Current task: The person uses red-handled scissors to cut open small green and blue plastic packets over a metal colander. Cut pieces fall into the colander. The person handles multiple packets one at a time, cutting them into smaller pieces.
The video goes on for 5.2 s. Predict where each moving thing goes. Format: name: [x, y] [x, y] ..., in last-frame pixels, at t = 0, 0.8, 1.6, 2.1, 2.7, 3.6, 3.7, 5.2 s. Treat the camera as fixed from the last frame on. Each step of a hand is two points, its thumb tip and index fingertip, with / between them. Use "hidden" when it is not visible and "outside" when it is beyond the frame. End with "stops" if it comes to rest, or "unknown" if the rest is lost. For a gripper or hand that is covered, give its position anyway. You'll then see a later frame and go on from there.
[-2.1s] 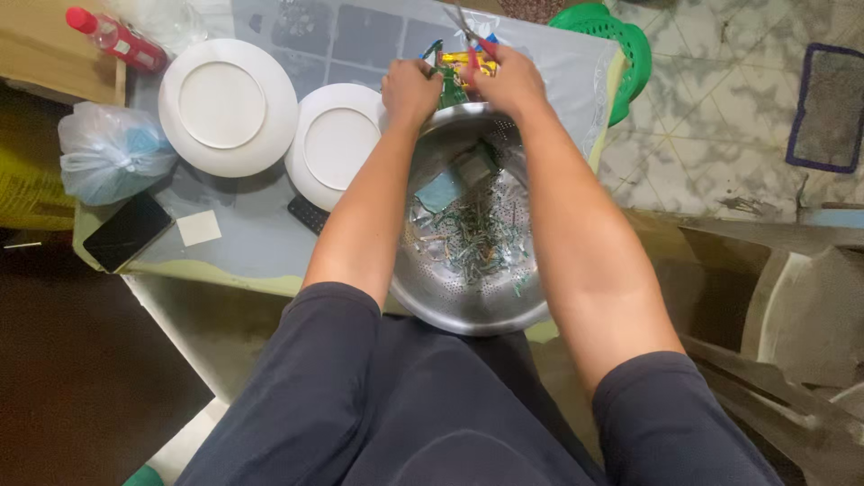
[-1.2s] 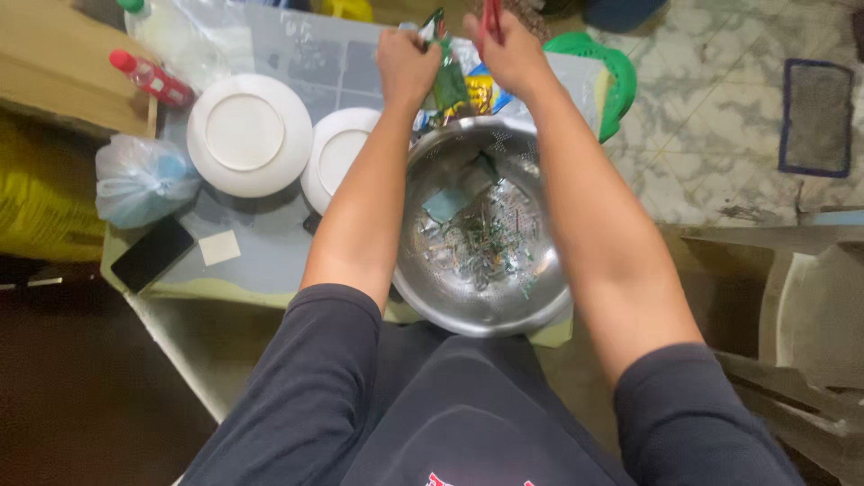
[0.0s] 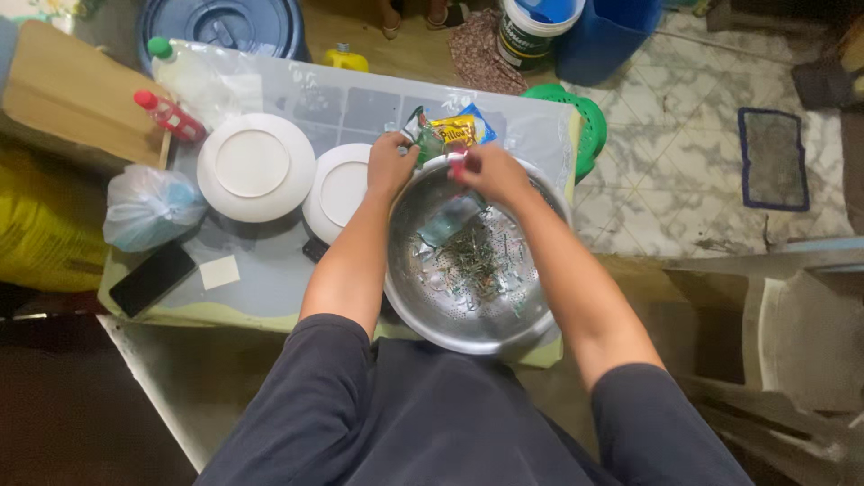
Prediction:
red-handled scissors: [463, 162] [450, 117] [499, 317] [503, 310] [500, 310] [502, 300] stops
small green packet piece: hidden [400, 332] [430, 302] [428, 298] [429, 293] [431, 285] stops
left hand: [419, 146]/[412, 145] [405, 325]/[398, 325] [428, 310]/[422, 306] [427, 303]/[420, 299] [429, 299]/[421, 294] [432, 290]/[424, 286] stops
right hand: [447, 174]/[463, 173] [447, 129]/[464, 119] [498, 329]/[510, 323] [494, 321]/[507, 321] [496, 316]/[511, 318] [502, 309]/[517, 311] stops

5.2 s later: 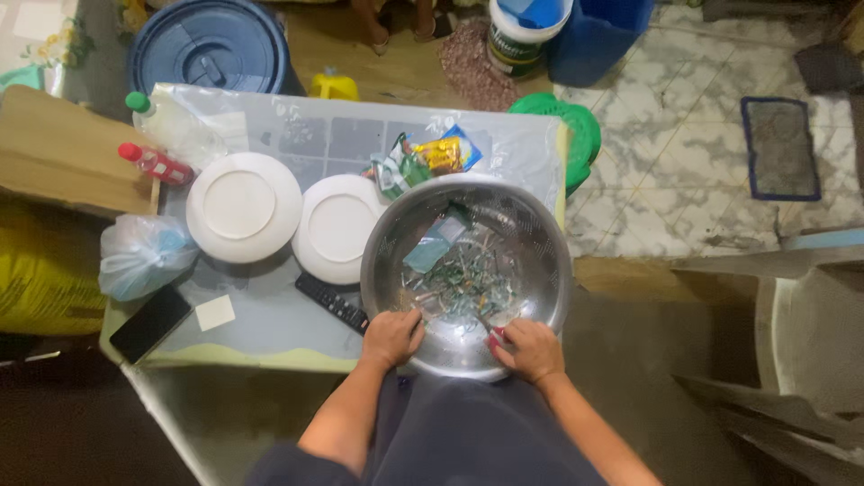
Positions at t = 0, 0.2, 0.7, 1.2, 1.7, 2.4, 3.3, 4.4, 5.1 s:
red-handled scissors: [493, 332] [492, 335] [491, 324] [493, 322] [485, 329] [479, 336] [473, 331] [482, 317] [484, 302]
small green packet piece: [423, 320] [423, 323] [424, 315] [427, 318] [432, 303] [433, 328] [438, 328] [453, 288] [454, 277]
left hand: [422, 326]/[415, 320] [423, 327]/[417, 322] [426, 319]/[417, 317] [427, 317]/[422, 311] [428, 305]/[428, 305] [433, 331]/[427, 328] [440, 333]/[432, 327] [451, 283]/[450, 281] [451, 279]/[449, 275]
right hand: [491, 341]/[509, 344] [491, 345]/[508, 346] [489, 334]/[507, 336] [486, 333]/[503, 339] [479, 345]/[493, 347] [474, 347]/[489, 350] [470, 346]/[488, 348] [471, 323]/[482, 338] [468, 315]/[485, 326]

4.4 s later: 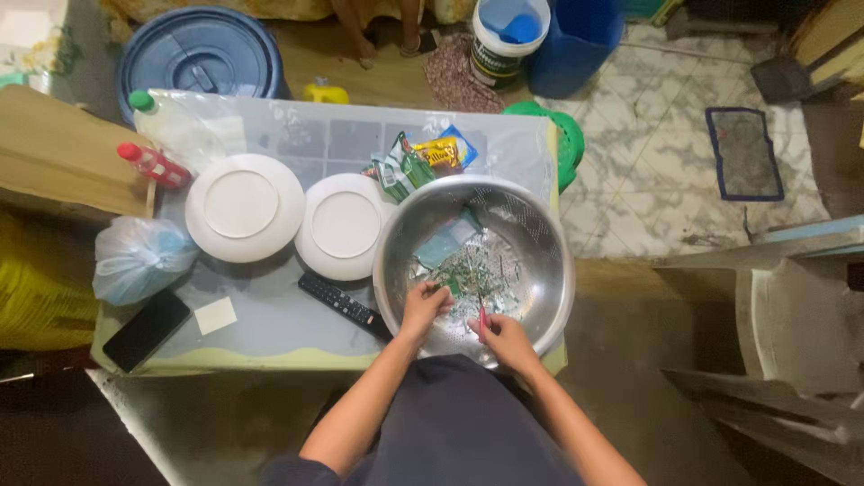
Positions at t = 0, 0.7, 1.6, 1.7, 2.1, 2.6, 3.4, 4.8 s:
red-handled scissors: [482, 315] [484, 300] [478, 299] [478, 298] [480, 298] [482, 299] [485, 298] [492, 286]
small green packet piece: [451, 288] [452, 276] [460, 265] [461, 264] [461, 266] [462, 265] [465, 268] [468, 277]
left hand: [449, 283]/[447, 282] [450, 278]/[447, 275] [457, 267]/[454, 267] [458, 265]/[454, 265] [458, 266]/[454, 265] [461, 266]/[458, 268] [465, 269]/[461, 270] [466, 280]/[467, 278]
right hand: [471, 321]/[482, 335] [469, 313]/[484, 323] [472, 312]/[472, 316] [472, 311]/[470, 314] [474, 312]/[474, 315] [475, 312]/[476, 317] [478, 310]/[481, 319] [486, 297]/[486, 313]

